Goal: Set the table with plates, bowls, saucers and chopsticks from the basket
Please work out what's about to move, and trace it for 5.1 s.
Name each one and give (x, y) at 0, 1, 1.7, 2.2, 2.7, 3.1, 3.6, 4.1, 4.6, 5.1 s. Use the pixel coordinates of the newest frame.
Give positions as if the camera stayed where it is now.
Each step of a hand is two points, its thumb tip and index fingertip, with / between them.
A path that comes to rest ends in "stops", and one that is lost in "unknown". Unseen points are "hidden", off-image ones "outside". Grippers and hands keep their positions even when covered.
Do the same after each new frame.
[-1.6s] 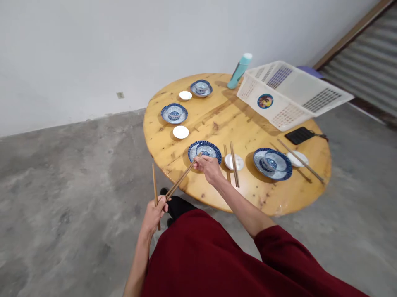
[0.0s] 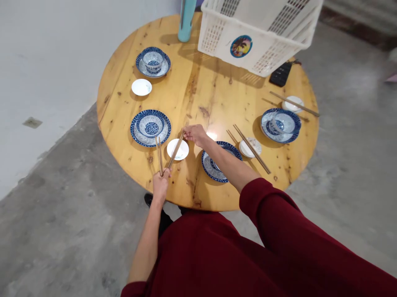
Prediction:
pair of wooden chopsticks: (160, 158) (141, 164) (118, 180) (115, 158) (108, 152) (86, 121) (108, 103) (124, 84) (132, 85) (137, 82)
left hand: (169, 169)/(169, 176) (149, 176)/(154, 182) (130, 192)/(137, 185) unknown
right hand: (182, 129)/(185, 130) (195, 138)/(195, 143) (106, 181)/(120, 185) (115, 154)/(124, 163) (107, 145)/(114, 155) (91, 111)/(96, 122) (111, 92)/(115, 102) (142, 74)/(144, 80) (151, 78)/(151, 83) (154, 79)/(153, 83)

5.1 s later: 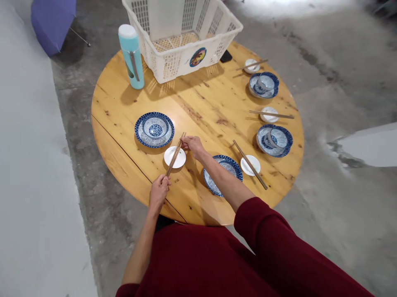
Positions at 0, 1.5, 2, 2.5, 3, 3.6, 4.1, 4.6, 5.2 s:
pair of wooden chopsticks: (175, 156) (176, 152) (175, 153) (175, 154) (175, 154) (175, 154) (177, 153) (168, 142) (209, 160)
left hand: (168, 177)/(170, 183) (169, 175)/(168, 174) (169, 174)/(166, 170) (153, 175)/(150, 170) (185, 192)/(182, 188) (216, 216)/(215, 212) (171, 174)/(162, 166) (167, 163)/(161, 159) (230, 183)/(222, 183)
right hand: (179, 138)/(182, 142) (213, 182)/(209, 179) (212, 186)/(209, 184) (201, 204)/(196, 200) (233, 206)/(224, 202) (263, 221)/(252, 218) (258, 219)/(249, 215) (269, 199)/(260, 193) (257, 178)/(255, 179)

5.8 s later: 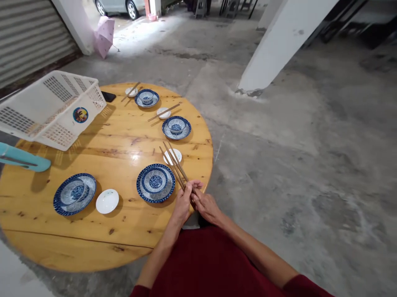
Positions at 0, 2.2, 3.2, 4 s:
pair of wooden chopsticks: (178, 165) (189, 120) (182, 107) (183, 94)
pair of wooden chopsticks: (173, 169) (187, 125) (182, 111) (182, 98)
pair of wooden chopsticks: (164, 111) (164, 111) (165, 115) (181, 97)
left hand: (191, 182)/(199, 184) (203, 111)/(208, 120) (183, 97)/(189, 103) (191, 81)/(193, 92)
right hand: (191, 195)/(187, 193) (210, 144)/(210, 146) (178, 112)/(180, 113) (199, 106)/(199, 109)

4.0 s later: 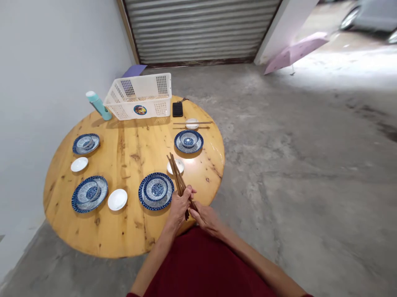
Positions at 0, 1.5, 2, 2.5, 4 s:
pair of wooden chopsticks: (177, 181) hidden (269, 169) (305, 157) (210, 113)
pair of wooden chopsticks: (176, 181) hidden (267, 168) (303, 156) (210, 114)
pair of wooden chopsticks: (181, 178) hidden (271, 170) (310, 156) (210, 114)
right hand: (190, 210)/(191, 211) (174, 201)/(174, 205) (253, 165)/(244, 173) (299, 148)/(288, 159) unknown

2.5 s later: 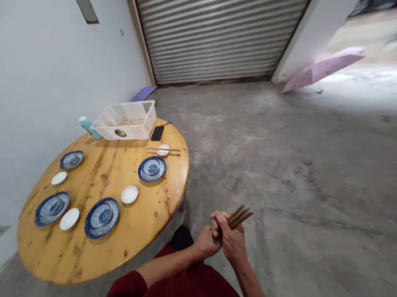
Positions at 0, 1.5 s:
pair of wooden chopsticks: (236, 219) (168, 147)
pair of wooden chopsticks: (234, 217) (168, 148)
pair of wooden chopsticks: (238, 221) (169, 147)
left hand: (228, 241)/(216, 242) (178, 141)/(182, 149)

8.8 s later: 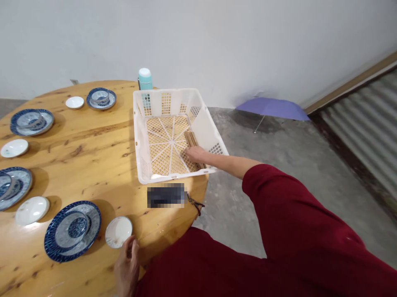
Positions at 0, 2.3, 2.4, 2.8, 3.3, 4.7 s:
left hand: (136, 241)/(136, 239) outside outside outside outside unknown
right hand: (189, 156)/(188, 154) outside outside outside outside outside

